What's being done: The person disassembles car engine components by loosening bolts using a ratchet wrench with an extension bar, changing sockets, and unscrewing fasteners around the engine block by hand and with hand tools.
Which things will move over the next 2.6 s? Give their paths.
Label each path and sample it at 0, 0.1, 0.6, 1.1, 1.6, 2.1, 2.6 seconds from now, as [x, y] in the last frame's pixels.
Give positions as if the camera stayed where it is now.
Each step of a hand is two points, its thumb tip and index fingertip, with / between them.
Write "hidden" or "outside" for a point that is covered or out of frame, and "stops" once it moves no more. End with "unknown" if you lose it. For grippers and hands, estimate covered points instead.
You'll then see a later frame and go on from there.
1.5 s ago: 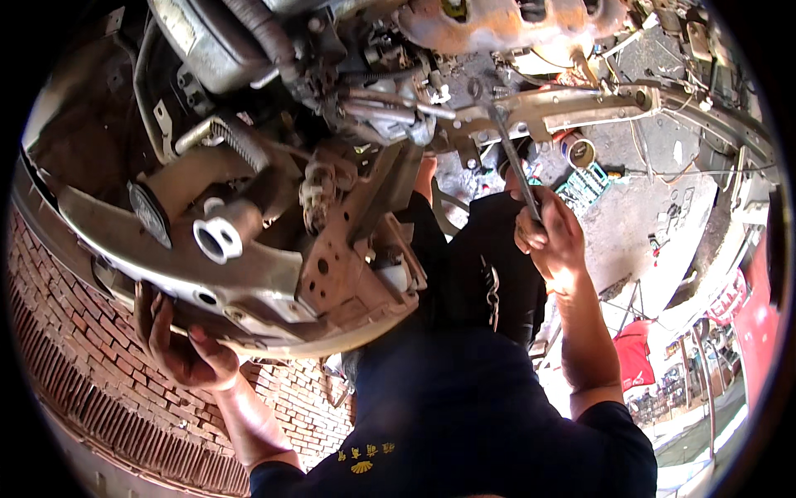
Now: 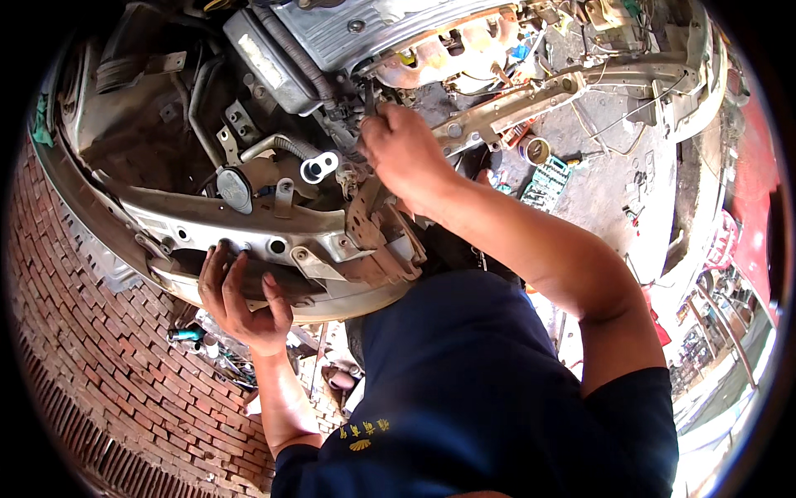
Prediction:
metal ratchet wrench: [371, 105] [370, 109] [398, 111] [389, 105] [426, 126] [431, 128] [421, 94]
left hand: [263, 274]/[240, 253] [262, 275]/[239, 255] [258, 277]/[237, 257] [260, 275]/[236, 255] [259, 277]/[237, 256] [258, 276]/[231, 257] [254, 282]/[225, 263]
right hand: [366, 117]/[365, 142] [364, 125]/[369, 143] [396, 98]/[410, 111] [382, 110]/[384, 128] [466, 148]/[456, 165] [452, 140]/[453, 136] [419, 98]/[418, 93]

